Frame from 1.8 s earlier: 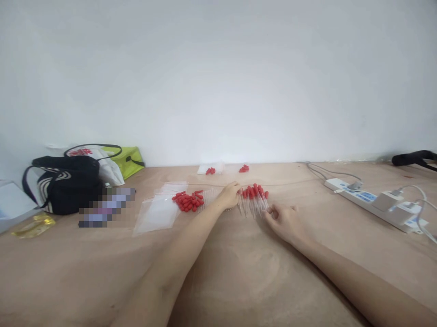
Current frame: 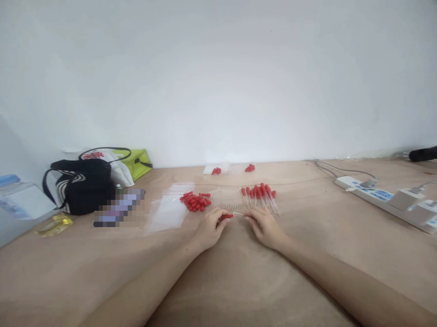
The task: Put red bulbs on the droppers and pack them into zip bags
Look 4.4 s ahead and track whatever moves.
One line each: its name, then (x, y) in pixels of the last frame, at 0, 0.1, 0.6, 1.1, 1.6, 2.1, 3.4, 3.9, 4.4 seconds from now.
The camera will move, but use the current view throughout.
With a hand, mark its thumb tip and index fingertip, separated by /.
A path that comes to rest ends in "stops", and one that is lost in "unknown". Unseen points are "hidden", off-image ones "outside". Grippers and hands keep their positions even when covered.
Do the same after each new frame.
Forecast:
red rubber bulb: (227, 216) (227, 217) (228, 217) (230, 222) (231, 227) (231, 220) hidden hidden hidden
clear glass dropper tube: (241, 215) (241, 216) (241, 217) (241, 222) (242, 227) (245, 222) hidden hidden hidden
left hand: (227, 219)/(231, 218) (229, 220)/(232, 219) (230, 219)/(233, 221) (232, 224)/(235, 228) (234, 229)/(236, 233) (230, 224)/(234, 211) (217, 207)/(217, 207) unknown
right hand: (249, 219)/(242, 219) (249, 219)/(244, 220) (246, 221)/(240, 221) (247, 222)/(240, 223) (247, 226)/(242, 230) (248, 222)/(247, 225) (245, 197)/(246, 199) (247, 198)/(246, 199) (249, 197)/(248, 199)

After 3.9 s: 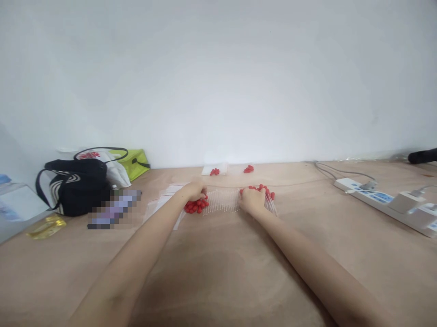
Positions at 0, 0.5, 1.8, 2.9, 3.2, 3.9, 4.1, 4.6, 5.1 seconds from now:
red rubber bulb: hidden hidden (226, 222) (229, 227) (228, 228) (227, 232) (228, 233) (243, 192) hidden
clear glass dropper tube: hidden hidden (243, 220) (241, 226) (242, 227) (241, 230) (241, 231) (251, 202) hidden
right hand: (245, 199)/(244, 201) (248, 199)/(247, 201) (248, 220)/(250, 224) (246, 226)/(243, 229) (246, 227)/(246, 234) (241, 228)/(243, 239) (240, 227)/(241, 237) (252, 202)/(251, 207) (246, 195)/(251, 196)

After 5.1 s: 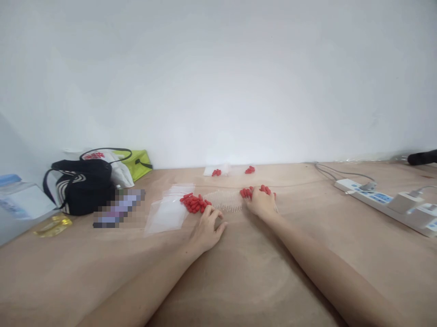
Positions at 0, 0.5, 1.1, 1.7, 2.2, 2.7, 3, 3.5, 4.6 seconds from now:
red rubber bulb: hidden hidden hidden (207, 195) (230, 220) (231, 221) (232, 227) (229, 232) (248, 187)
clear glass dropper tube: hidden hidden hidden (260, 205) (248, 217) (245, 223) (244, 227) (243, 230) (251, 200)
left hand: (223, 223)/(223, 221) (208, 205)/(205, 206) (184, 194)/(183, 197) (203, 198)/(202, 198) (229, 221)/(234, 221) (234, 225)/(236, 225) (235, 229)/(238, 231) (236, 234)/(237, 235) (229, 228)/(227, 230)
right hand: (247, 195)/(252, 197) (243, 199)/(244, 204) (244, 199)/(243, 199) (264, 208)/(259, 207) (256, 222)/(250, 223) (251, 226)/(244, 228) (252, 228)/(245, 230) (250, 231)/(245, 234) (250, 193)/(251, 197)

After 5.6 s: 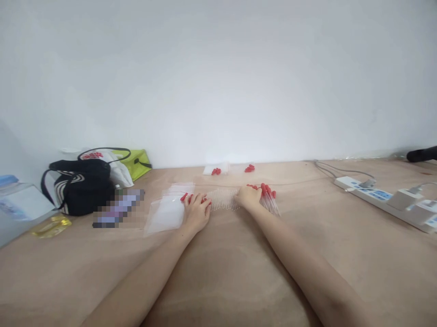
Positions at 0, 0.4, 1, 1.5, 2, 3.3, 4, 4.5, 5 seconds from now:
red rubber bulb: hidden hidden (227, 211) (230, 216) (232, 222) (238, 210) (253, 188) hidden hidden
clear glass dropper tube: hidden hidden (259, 205) (244, 216) (244, 222) (250, 215) hidden hidden hidden
left hand: (209, 206)/(212, 202) (209, 203)/(212, 201) (230, 220)/(229, 219) (230, 220)/(236, 218) (233, 223)/(237, 228) (229, 221)/(236, 212) (230, 226)/(233, 226) (207, 205)/(205, 203) (208, 203)/(209, 202)
right hand: (239, 197)/(241, 198) (238, 195)/(240, 197) (265, 211)/(258, 206) (251, 220)/(245, 219) (251, 223)/(243, 222) (254, 216)/(252, 219) (258, 196)/(257, 197) (240, 197)/(241, 200) (240, 198)/(240, 200)

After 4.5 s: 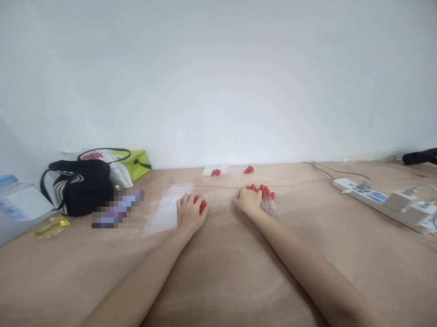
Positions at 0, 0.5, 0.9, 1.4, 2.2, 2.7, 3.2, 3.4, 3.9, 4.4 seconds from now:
red rubber bulb: hidden hidden (233, 226) (232, 220) (233, 223) (232, 228) (231, 232) (231, 232) (245, 191) hidden
clear glass dropper tube: hidden hidden (258, 203) (249, 218) (246, 223) (246, 228) (244, 232) (244, 232) (251, 203) hidden
left hand: (207, 205)/(205, 204) (207, 204)/(208, 203) (228, 228)/(230, 226) (233, 223)/(235, 224) (235, 225)/(239, 227) (236, 229)/(239, 233) (240, 235)/(237, 236) (239, 233)/(237, 235) (224, 222)/(225, 218) (224, 223)/(225, 223)
right hand: (239, 198)/(241, 201) (240, 199)/(239, 201) (259, 207)/(258, 209) (258, 220)/(251, 221) (254, 225)/(246, 224) (253, 228)/(247, 230) (250, 231)/(245, 235) (248, 230)/(244, 235) (251, 200)/(251, 200) (249, 196)/(251, 194)

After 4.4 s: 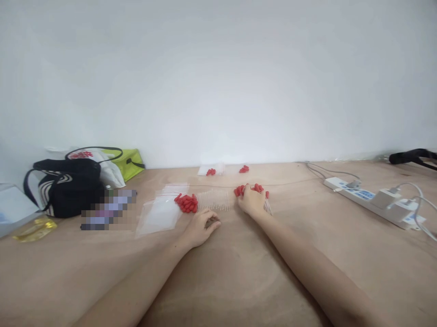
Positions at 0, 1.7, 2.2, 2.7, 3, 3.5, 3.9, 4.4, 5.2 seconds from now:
red rubber bulb: hidden hidden hidden (207, 197) (218, 224) (218, 228) (223, 224) (224, 231) (221, 235)
clear glass dropper tube: hidden (245, 213) (245, 221) (243, 224) (242, 223) (243, 219) (238, 225) (236, 231) (235, 234)
red rubber bulb: hidden hidden hidden (212, 199) (223, 202) stops
left hand: (218, 223)/(219, 223) (198, 194)/(201, 195) (209, 195)/(207, 197) (209, 194)/(210, 199) (216, 217)/(215, 220) (219, 230)/(218, 230) (223, 227)/(223, 227) (227, 232)/(230, 235) (230, 238)/(227, 240)
right hand: (243, 196)/(245, 194) (252, 218)/(254, 222) (253, 225)/(256, 228) (252, 227)/(253, 227) (247, 228)/(253, 227) (248, 220)/(251, 225) (244, 225)/(245, 228) (241, 230)/(243, 235) (240, 232)/(243, 242)

